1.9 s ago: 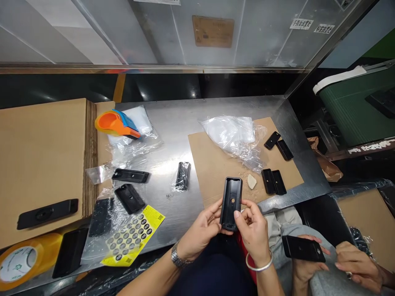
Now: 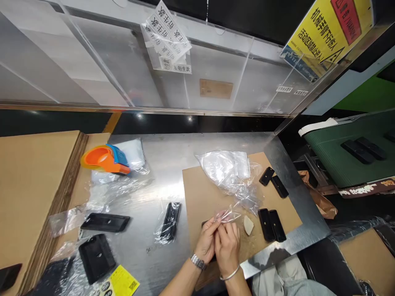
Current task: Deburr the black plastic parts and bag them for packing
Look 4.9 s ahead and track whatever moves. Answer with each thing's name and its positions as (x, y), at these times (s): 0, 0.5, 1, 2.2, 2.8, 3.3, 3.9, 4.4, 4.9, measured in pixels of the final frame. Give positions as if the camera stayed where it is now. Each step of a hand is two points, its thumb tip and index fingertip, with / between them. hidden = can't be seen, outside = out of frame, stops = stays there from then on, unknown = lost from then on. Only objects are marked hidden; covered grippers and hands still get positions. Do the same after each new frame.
black rectangular plastic part: (209, 238) (209, 236) (209, 236) (209, 239) (208, 272) (217, 266) (210, 266) (217, 261) (200, 283)
small clear plastic bag: (229, 215) (212, 256) (203, 289) (178, 261) (198, 231) (211, 232) (216, 252) (218, 260) (199, 292)
left hand: (222, 219)/(225, 214) (208, 243)/(211, 240) (197, 274)/(197, 264) (160, 269)/(164, 261) (190, 234)/(192, 227) (204, 250)/(203, 258) (204, 261)/(206, 261) (220, 287)/(224, 291) (189, 268)/(201, 277)
right hand: (219, 229)/(214, 226) (228, 251)/(224, 257) (217, 283)/(219, 291) (216, 253)/(218, 252) (220, 285)/(216, 276) (226, 278)/(220, 279) (220, 281)/(216, 273) (224, 276)/(228, 256) outside/(203, 295)

